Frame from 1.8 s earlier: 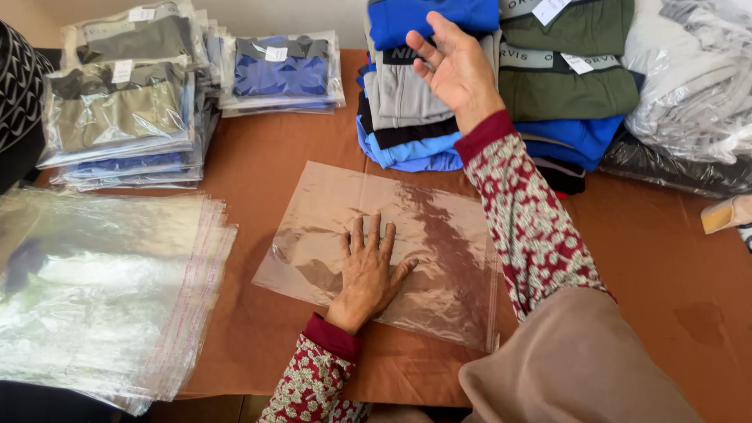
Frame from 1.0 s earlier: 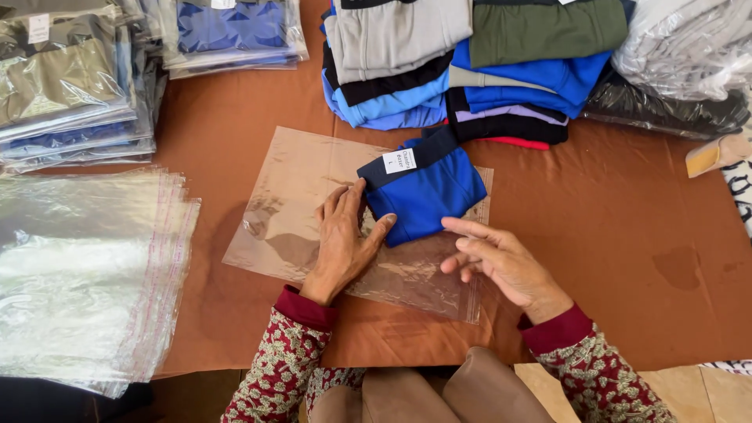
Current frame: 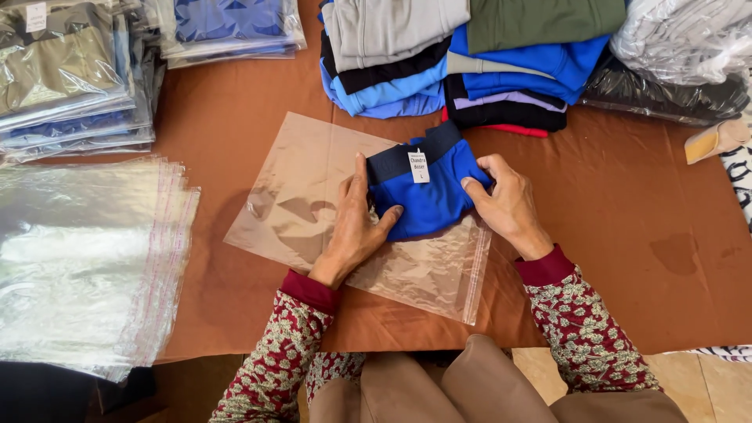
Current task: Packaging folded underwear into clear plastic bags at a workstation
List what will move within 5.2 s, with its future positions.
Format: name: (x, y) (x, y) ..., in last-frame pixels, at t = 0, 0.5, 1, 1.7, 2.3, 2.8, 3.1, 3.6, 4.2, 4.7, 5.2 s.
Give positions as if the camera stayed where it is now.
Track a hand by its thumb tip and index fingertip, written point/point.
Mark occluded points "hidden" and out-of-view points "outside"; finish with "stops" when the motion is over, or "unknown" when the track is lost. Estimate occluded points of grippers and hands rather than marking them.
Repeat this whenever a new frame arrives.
folded blue boxer briefs with dark waistband: (425, 184) (435, 197) (434, 204) (440, 215) (443, 224) (441, 221) (438, 214) (436, 213) (436, 218) (432, 218) (429, 220)
left hand: (400, 210)/(358, 150) (409, 215)/(369, 155) (415, 219)/(383, 169) (408, 223)/(382, 191) (415, 245)/(412, 226) (412, 236)/(406, 221) (406, 227)/(390, 202) (397, 220)/(382, 196) (409, 249)/(390, 194) (420, 229)/(400, 185) (450, 276)/(420, 209)
right hand: (468, 182)/(475, 167) (476, 185)/(484, 166) (474, 188)/(481, 177) (478, 191)/(480, 176) (472, 198)/(472, 181) (473, 191)/(474, 183) (479, 190)/(480, 177) (476, 188)/(475, 173) (475, 193)/(473, 172) (430, 217)/(437, 167) (417, 246)/(415, 191)

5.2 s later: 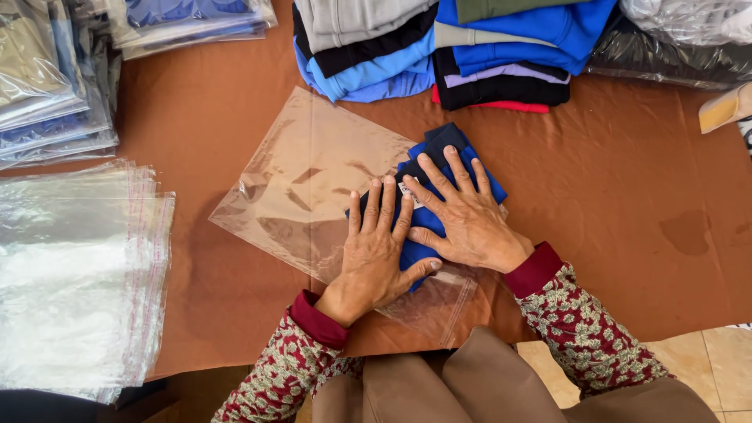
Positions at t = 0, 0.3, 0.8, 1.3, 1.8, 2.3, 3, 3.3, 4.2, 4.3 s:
folded blue boxer briefs with dark waistband: (421, 211) (415, 207) (418, 211) (418, 218) (416, 219) (411, 233) (409, 231) (402, 240) (394, 228) (393, 226)
left hand: (445, 267)/(410, 196) (376, 212)/(345, 182) (370, 216)/(364, 199) (391, 247)/(361, 210) (388, 247)/(370, 199) (392, 241)/(371, 185) (390, 232)/(368, 178) (378, 224)/(363, 181) (362, 206)/(357, 175) (361, 196)/(355, 172)
right hand: (410, 235)/(404, 177) (440, 172)/(453, 134) (441, 153)/(445, 134) (441, 169)/(451, 159) (442, 179)/(447, 157) (431, 204)/(424, 188) (434, 201)/(428, 182) (416, 225)/(410, 214) (378, 260)/(405, 236) (391, 248)/(407, 233)

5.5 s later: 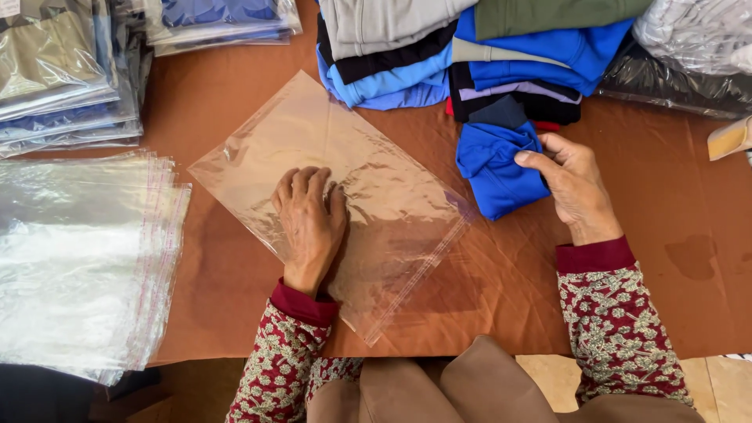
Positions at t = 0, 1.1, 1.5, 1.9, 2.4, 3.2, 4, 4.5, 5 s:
folded blue boxer briefs with dark waistband: (502, 161) (515, 153) (516, 155) (496, 172) (463, 232) (468, 242) (426, 204) (386, 194) (330, 179)
clear plastic bag: (331, 200) (325, 195) (324, 193) (319, 190) (338, 188) (374, 208) (373, 187) (362, 183) (316, 180)
left hand: (339, 192)/(328, 172) (394, 223)/(394, 212) (393, 259)/(373, 260) (379, 251)/(377, 256) (381, 231)/(384, 232) (444, 237)/(440, 241) (498, 261)/(488, 263) (482, 235)/(473, 238) (426, 192)/(421, 195)
right hand: (513, 155)/(516, 146) (534, 150)/(543, 153) (536, 154)/(546, 159) (515, 175)/(513, 159) (492, 243)/(482, 226) (494, 247)/(478, 232) (461, 226)/(453, 208) (444, 215)/(443, 184) (447, 202)/(443, 175)

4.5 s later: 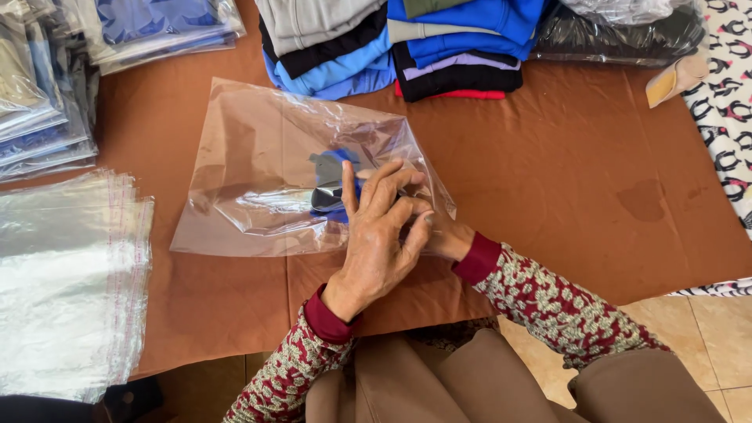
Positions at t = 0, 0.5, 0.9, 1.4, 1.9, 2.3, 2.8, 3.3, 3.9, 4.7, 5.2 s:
folded blue boxer briefs with dark waistband: (343, 184) (296, 179) (314, 158) (307, 168) (319, 171) (333, 169) (344, 169) (340, 171) (328, 176) (368, 177) (353, 176)
clear plastic bag: (311, 174) (266, 176) (275, 148) (279, 150) (290, 159) (303, 153) (314, 157) (324, 155) (318, 170) (357, 173) (348, 172)
left hand: (433, 211)/(427, 215) (376, 176)/(373, 180) (396, 191)/(392, 194) (421, 209)/(415, 212) (396, 211)/(393, 211) (412, 219)/(408, 218) (417, 223)/(408, 212) (233, 196)/(191, 180) (220, 204)/(193, 194) (235, 208)/(232, 209) (230, 209)/(225, 210)
right hand: (401, 198)/(398, 168) (411, 188)/(405, 162) (412, 201)/(402, 174) (356, 183)/(337, 142) (348, 188)/(337, 161) (381, 178)/(369, 144) (392, 171)/(360, 150) (381, 240)/(356, 201) (360, 227)/(337, 219) (411, 231)/(392, 206) (379, 233)/(355, 213)

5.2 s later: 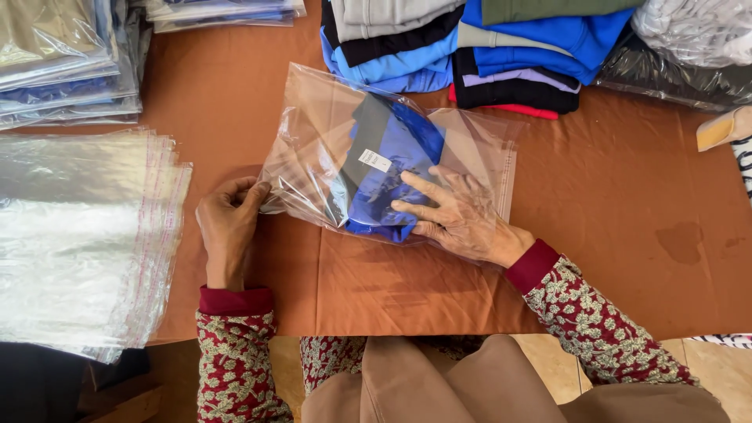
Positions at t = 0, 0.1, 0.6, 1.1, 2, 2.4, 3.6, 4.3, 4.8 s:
folded blue boxer briefs with dark waistband: (391, 167) (391, 166) (379, 163) (379, 163) (401, 197) (401, 197) (401, 229) (396, 230) (394, 215)
clear plastic bag: (391, 162) (391, 160) (380, 161) (385, 161) (396, 200) (394, 199) (408, 234) (405, 235) (402, 225)
left hand: (264, 184)/(258, 183) (263, 181)/(257, 181) (252, 176)/(247, 174) (253, 179)/(252, 177) (359, 114)/(329, 75) (408, 138)/(379, 93) (391, 305)/(378, 248) (322, 158)/(318, 158) (321, 156)/(300, 151)
right hand: (415, 229)/(392, 205) (415, 229)/(394, 206) (443, 215)/(429, 185) (466, 246)/(464, 248) (501, 161)/(503, 164) (503, 162)/(504, 165) (497, 265)/(509, 270) (471, 170)/(466, 171) (472, 167)/(467, 173)

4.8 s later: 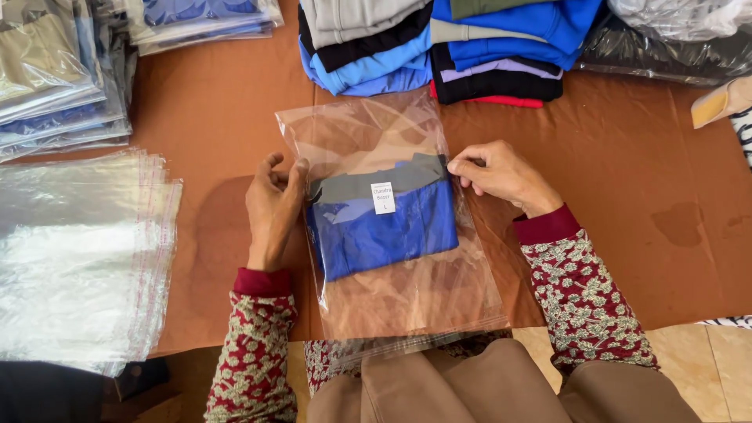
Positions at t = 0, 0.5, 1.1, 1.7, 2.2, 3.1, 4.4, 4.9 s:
folded blue boxer briefs with dark waistband: (383, 217) (379, 211) (374, 211) (375, 207) (376, 210) (377, 206) (375, 120) (365, 169)
clear plastic bag: (389, 227) (382, 217) (376, 218) (377, 218) (377, 218) (381, 221) (402, 204) (390, 243)
left hand: (304, 165)/(285, 161) (297, 177)/(301, 178) (296, 201)/(298, 205) (291, 199)/(297, 203) (293, 209)/(295, 209) (330, 277)/(324, 279) (273, 175)/(259, 178) (323, 294)/(309, 297)
right hand: (454, 166)/(451, 172) (462, 180)/(459, 182) (452, 176)/(446, 178) (448, 158)/(443, 161) (447, 161)/(446, 170) (462, 232)/(462, 231) (512, 145)/(513, 149) (487, 261)/(489, 255)

